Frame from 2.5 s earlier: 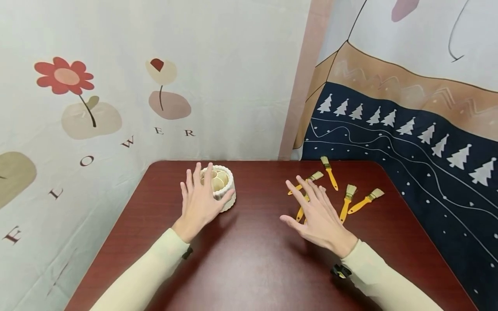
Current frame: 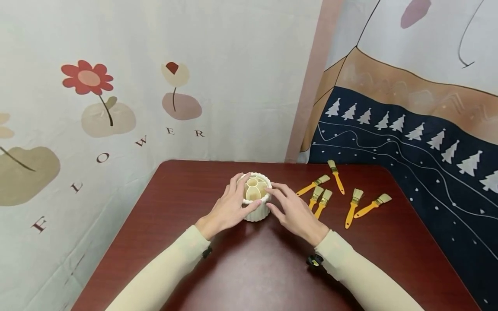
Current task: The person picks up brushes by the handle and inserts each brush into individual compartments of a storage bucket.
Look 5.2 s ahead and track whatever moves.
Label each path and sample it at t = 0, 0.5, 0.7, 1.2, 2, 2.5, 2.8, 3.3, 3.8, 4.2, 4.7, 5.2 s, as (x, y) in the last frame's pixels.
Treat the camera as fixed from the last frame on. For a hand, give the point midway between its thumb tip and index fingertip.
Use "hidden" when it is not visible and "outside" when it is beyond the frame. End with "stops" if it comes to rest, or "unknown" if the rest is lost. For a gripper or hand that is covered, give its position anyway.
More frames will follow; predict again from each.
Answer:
white ribbed storage bucket: (255, 196) (267, 197) (270, 197) stops
left hand: (249, 187) (261, 189) (264, 190) stops
right hand: (260, 199) (272, 201) (274, 201) (276, 201) (306, 176) (326, 167) (329, 168) (329, 170) (329, 176) (330, 171) (330, 165) (329, 162)

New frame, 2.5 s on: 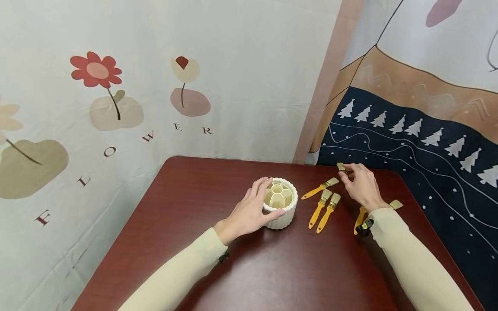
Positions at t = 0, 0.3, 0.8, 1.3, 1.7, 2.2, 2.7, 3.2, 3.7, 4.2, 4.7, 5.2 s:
yellow-handled paintbrush: (344, 175) (344, 175) (345, 179) (345, 179) (346, 178) (347, 174) (346, 174) (343, 175) (333, 178) (322, 179) (308, 179) (299, 178)
right hand: (336, 170) (339, 171) (339, 172) (338, 179) (339, 174) (340, 168) (339, 165) (337, 166) (326, 173) (315, 175) (303, 176) (293, 177)

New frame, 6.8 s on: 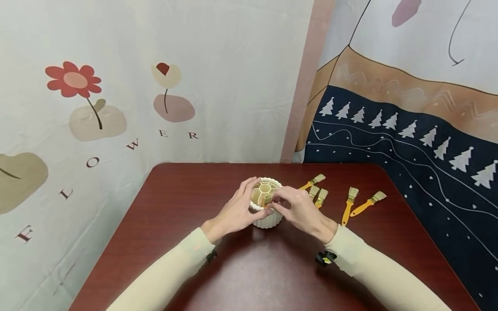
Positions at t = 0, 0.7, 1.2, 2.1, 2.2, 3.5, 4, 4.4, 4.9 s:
yellow-handled paintbrush: (268, 200) (262, 201) (256, 200) stops
right hand: (263, 204) (261, 203) (270, 199) (306, 199) (307, 202) (316, 200) (317, 203) (321, 201) (319, 195)

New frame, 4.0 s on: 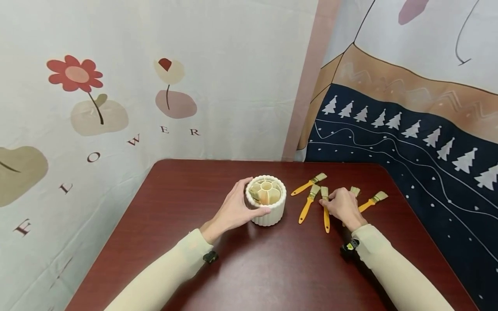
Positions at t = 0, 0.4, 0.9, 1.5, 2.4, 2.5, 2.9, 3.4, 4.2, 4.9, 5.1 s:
yellow-handled paintbrush: (325, 208) (329, 207) (329, 202) (324, 198) (314, 193) (313, 191) (306, 186) (294, 181) (283, 182) (276, 194) (275, 195)
right hand: (318, 202) (322, 200) (321, 194) (316, 188) (307, 184) (305, 183) (298, 180) (289, 175) (277, 180) (270, 194) (269, 197)

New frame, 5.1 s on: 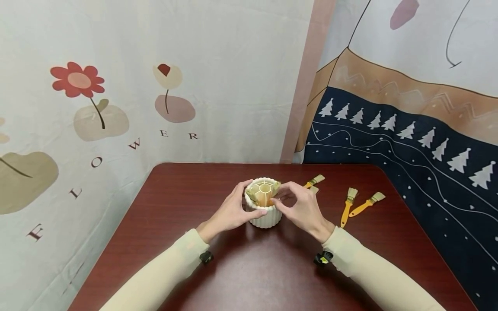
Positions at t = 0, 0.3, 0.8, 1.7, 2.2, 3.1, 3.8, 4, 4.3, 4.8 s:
yellow-handled paintbrush: (272, 196) (272, 197) (268, 197) (261, 200) stops
yellow-handled paintbrush: (313, 193) (313, 193) (313, 193) (313, 193) (313, 193) (306, 203) (318, 207) (319, 208) stops
right hand: (268, 198) (267, 201) (266, 203) (280, 194) (292, 191) (300, 199) (308, 203) stops

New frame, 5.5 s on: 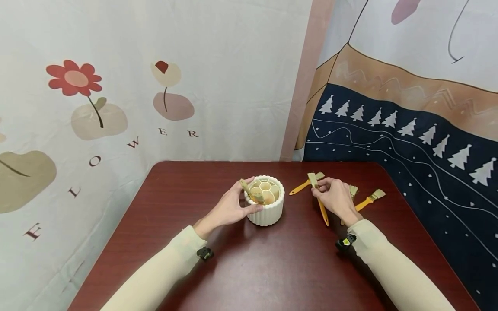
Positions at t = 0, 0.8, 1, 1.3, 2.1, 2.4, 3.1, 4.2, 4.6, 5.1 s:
yellow-handled paintbrush: (319, 199) (309, 191) (306, 188) (301, 186) (294, 178) (292, 174) (286, 181) (282, 189) stops
right hand: (309, 187) (300, 180) (299, 179) (294, 177) (288, 172) (288, 169) (283, 177) (278, 189) (276, 191) (273, 194)

